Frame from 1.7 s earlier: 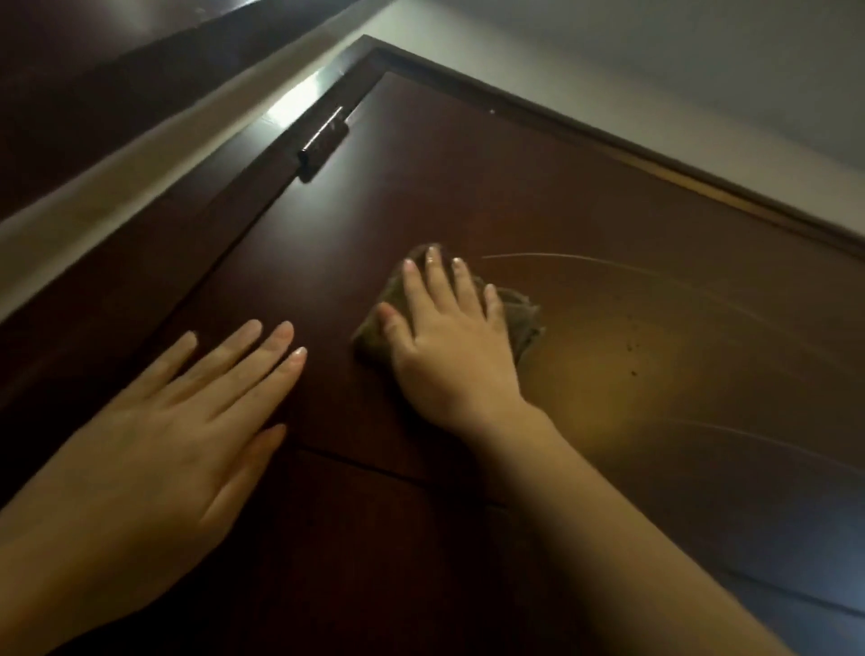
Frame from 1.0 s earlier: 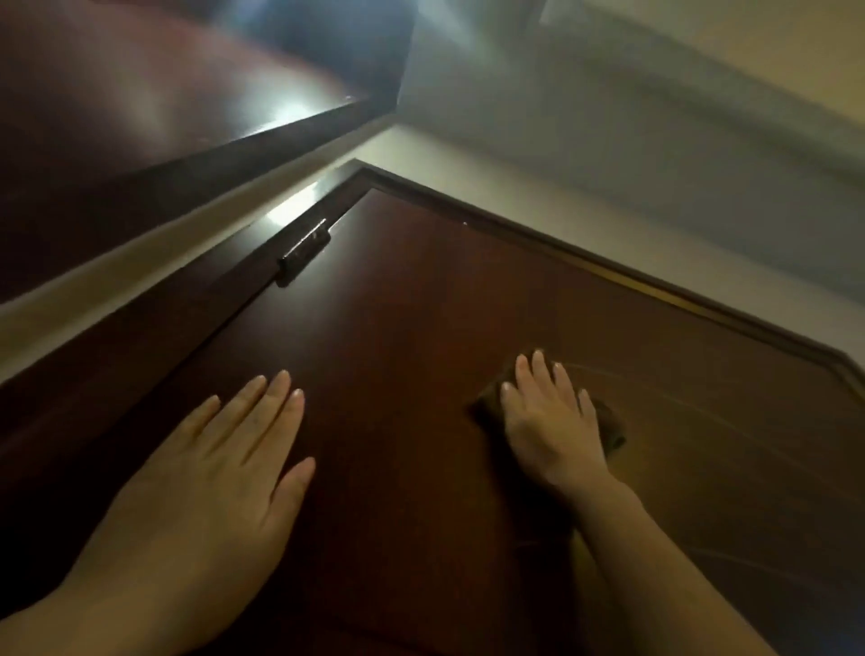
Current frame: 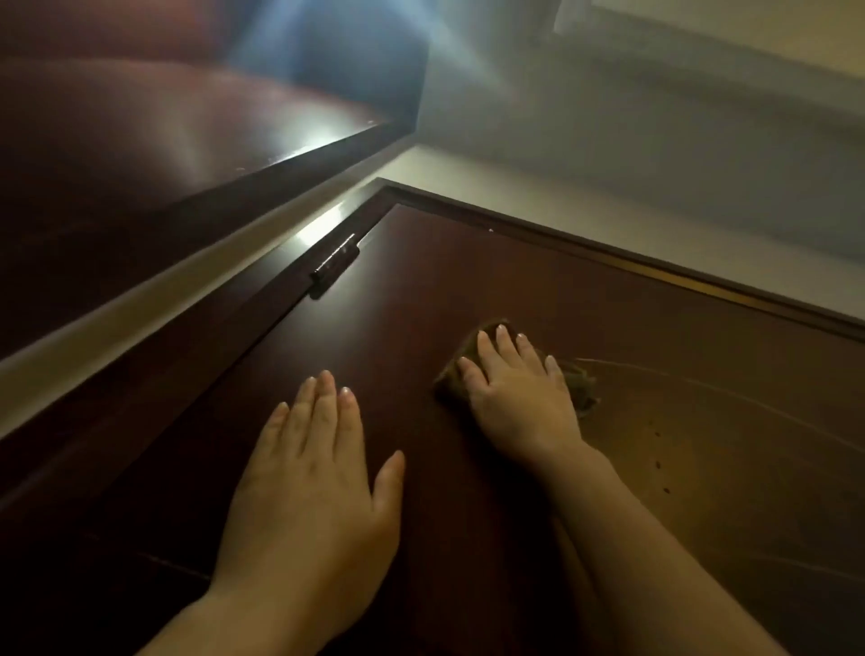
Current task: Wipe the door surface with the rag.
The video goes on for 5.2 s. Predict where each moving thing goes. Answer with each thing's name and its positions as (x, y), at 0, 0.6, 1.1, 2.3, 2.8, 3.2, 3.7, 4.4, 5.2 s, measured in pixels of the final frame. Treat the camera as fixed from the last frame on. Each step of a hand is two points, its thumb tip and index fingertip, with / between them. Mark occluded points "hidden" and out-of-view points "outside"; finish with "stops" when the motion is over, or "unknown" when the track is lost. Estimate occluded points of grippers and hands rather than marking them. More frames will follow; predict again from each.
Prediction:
olive-brown folded rag: (511, 379) (559, 573) (571, 528) (722, 432) (734, 442) (710, 453) (710, 493) (723, 535) (844, 584)
left hand: (395, 446)/(332, 393) (402, 454)/(346, 376) (402, 449)/(352, 416) (566, 502)/(525, 377) (530, 465)/(479, 437) (526, 466)/(494, 411) (541, 495)/(491, 424) (544, 468)/(520, 399) (734, 595)/(641, 513)
right hand: (464, 356)/(479, 321) (494, 561)/(481, 480) (522, 520)/(509, 418) (681, 386)/(698, 384) (691, 404)/(698, 379) (669, 427)/(667, 389) (660, 469)/(659, 420) (657, 505)/(656, 438) (785, 572)/(753, 485)

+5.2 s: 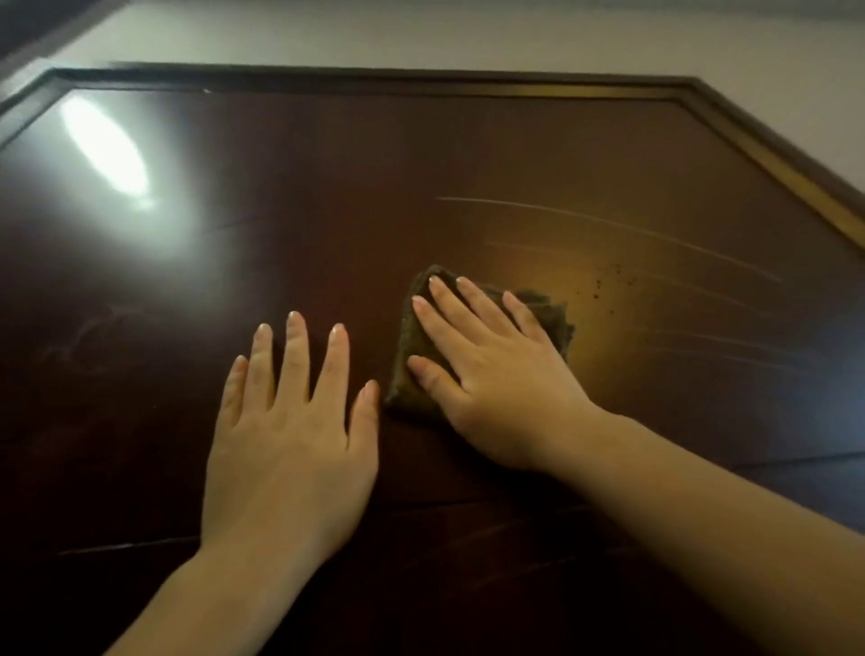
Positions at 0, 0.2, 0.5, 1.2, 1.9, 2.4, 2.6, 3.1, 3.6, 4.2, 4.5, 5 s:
olive-brown folded rag: (470, 341) (499, 308) (467, 361) (478, 242) (562, 217) (494, 234) (449, 256) (603, 280) (608, 313) (671, 237) (685, 254) (756, 285)
left hand: (362, 388)/(324, 346) (367, 384)/(330, 319) (373, 380)/(333, 333) (398, 319)/(382, 256) (401, 324)/(379, 259) (402, 324)/(379, 257) (399, 323)/(376, 256) (410, 325)/(386, 261) (505, 338)/(457, 284) (510, 349)/(459, 275) (509, 351)/(458, 277) (512, 370)/(460, 296)
right hand: (404, 352)/(404, 283) (438, 305)/(441, 252) (409, 373)/(396, 301) (428, 246)/(422, 206) (519, 205)/(538, 190) (441, 222)/(455, 192) (394, 248)/(408, 209) (552, 258)/(566, 226) (555, 298)/(565, 253) (627, 221)/(632, 204) (637, 231)/(650, 218) (700, 259)/(715, 237)

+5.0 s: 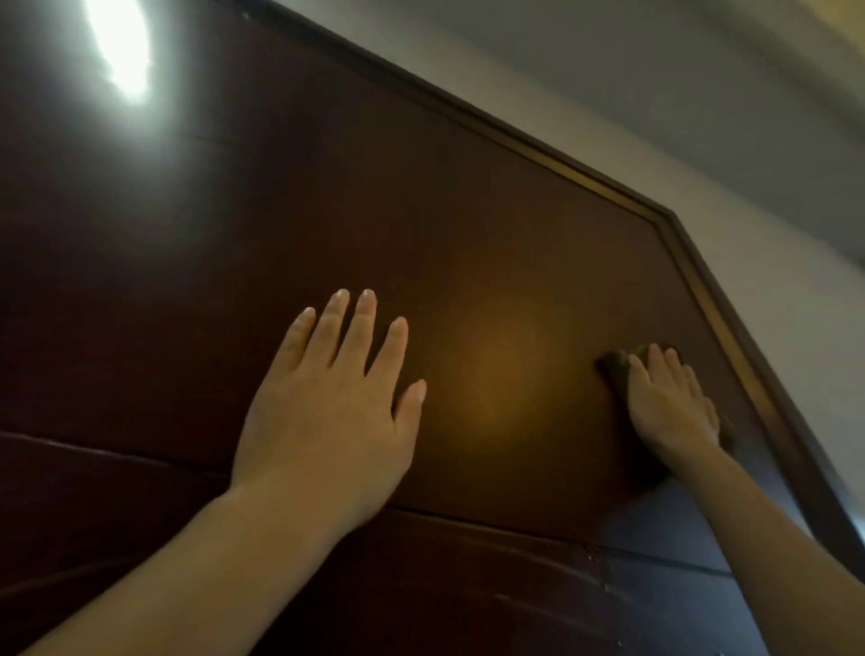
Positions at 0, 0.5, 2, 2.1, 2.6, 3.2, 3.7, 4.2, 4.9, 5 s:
olive-brown folded rag: (662, 396) (598, 398) (725, 506) (707, 513) (736, 513) (862, 643) outside outside (713, 603) (721, 559)
left hand: (427, 381)/(407, 297) (536, 390)/(524, 330) (557, 445)/(524, 363) (558, 444)/(525, 363) (580, 475)/(536, 383) (534, 482)/(492, 408) (562, 495)/(513, 410) (557, 497)/(511, 412) (555, 523)/(526, 427) (556, 523)/(527, 431)
right hand: (626, 355)/(645, 343) (554, 373)/(567, 331) (686, 461)/(704, 427) (666, 467)/(686, 429) (693, 489)/(697, 438) (817, 641)/(786, 542) outside outside/(767, 645) (666, 632)/(636, 522) (674, 570)/(651, 476)

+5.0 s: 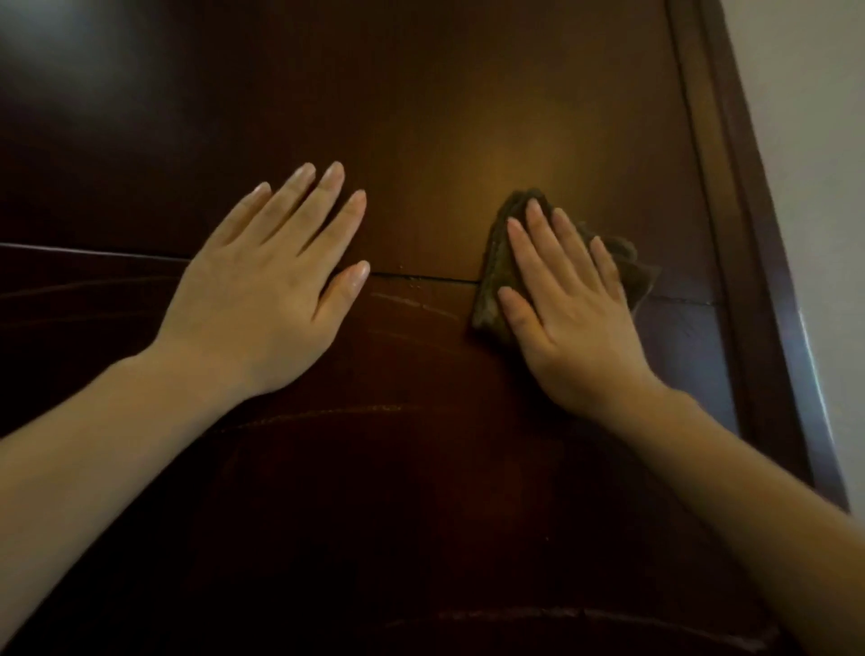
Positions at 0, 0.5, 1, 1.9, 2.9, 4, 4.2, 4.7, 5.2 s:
olive-brown folded rag: (557, 275) (533, 274) (453, 351) (380, 330) (305, 362) (78, 327) (104, 392) outside outside
left hand: (367, 257)/(354, 180) (362, 256)/(348, 186) (335, 233)/(344, 179) (411, 342)/(413, 270) (382, 384)/(375, 302) (168, 332)/(143, 240) (197, 401)/(182, 307) (83, 425)/(70, 316) (32, 433)/outside
right hand: (500, 287)/(510, 213) (480, 287)/(493, 211) (384, 380)/(384, 293) (484, 306)/(491, 241) (448, 319)/(487, 239) (316, 322)/(361, 236) (314, 321)/(359, 235) (308, 319)/(362, 236) (165, 310)/(234, 219)

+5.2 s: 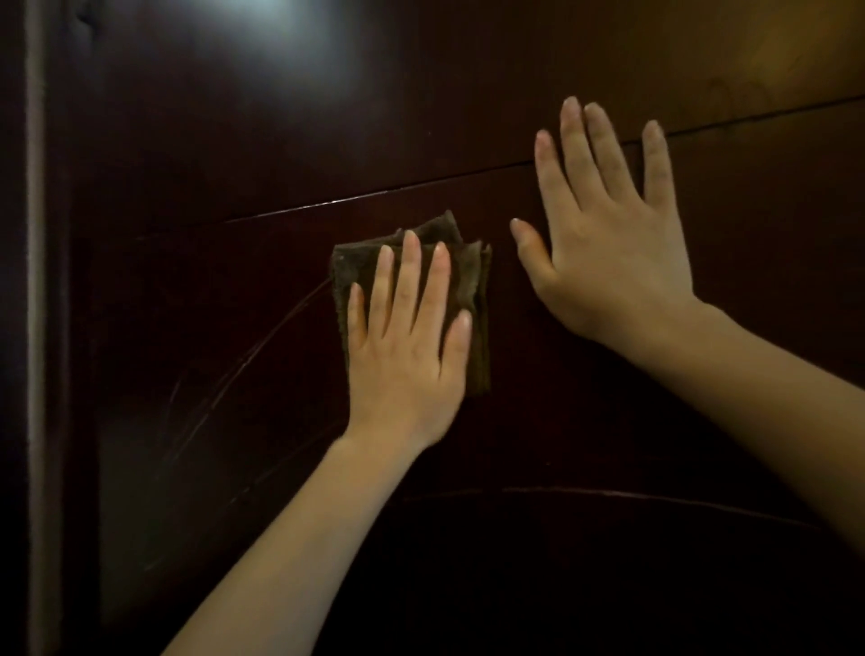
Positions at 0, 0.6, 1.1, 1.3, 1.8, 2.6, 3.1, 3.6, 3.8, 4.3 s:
olive-brown folded rag: (411, 311) (371, 300) (336, 365) (301, 348) (302, 371) (266, 364) (189, 338) (178, 337) (155, 388) (120, 396)
left hand: (460, 307)/(425, 239) (415, 299)/(375, 236) (383, 359)/(345, 299) (338, 343)/(303, 288) (341, 362)/(304, 311) (304, 356)/(276, 298) (226, 337)/(211, 284) (214, 334)/(195, 285) (195, 386)/(186, 334) (153, 391)/(139, 347)
right hand: (516, 212)/(553, 118) (508, 235)/(545, 142) (492, 277)/(527, 187) (490, 279)/(525, 186) (489, 279)/(525, 189) (480, 276)/(516, 189) (307, 291)/(335, 224) (310, 291)/(337, 223) (308, 292)/(334, 223) (310, 295)/(338, 228)

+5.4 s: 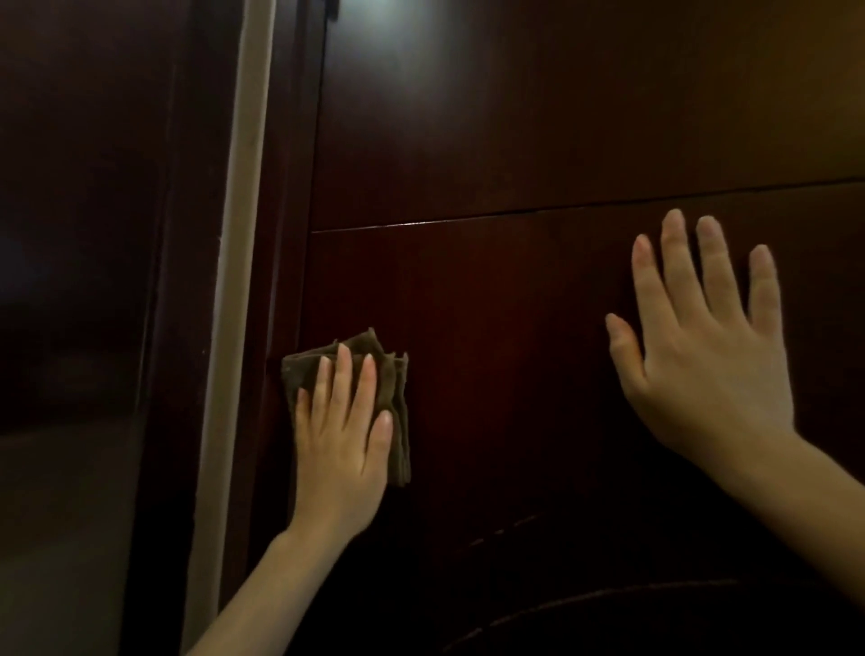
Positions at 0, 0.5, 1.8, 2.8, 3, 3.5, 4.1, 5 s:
olive-brown folded rag: (346, 415) (321, 463) (376, 480) (435, 476) (484, 559) (392, 567) (341, 572) outside
left hand: (383, 407)/(364, 353) (361, 465)/(351, 405) (418, 478)/(406, 415) (479, 473)/(458, 410) (530, 583)/(535, 501) (434, 568)/(429, 496) (379, 573)/(372, 504) outside/(374, 585)
right hand: (613, 314)/(650, 236) (609, 311)/(649, 232) (593, 376)/(622, 293) (599, 382)/(620, 303) (601, 385)/(620, 306) (604, 392)/(619, 313) (533, 475)/(536, 389) (527, 474)/(534, 387)

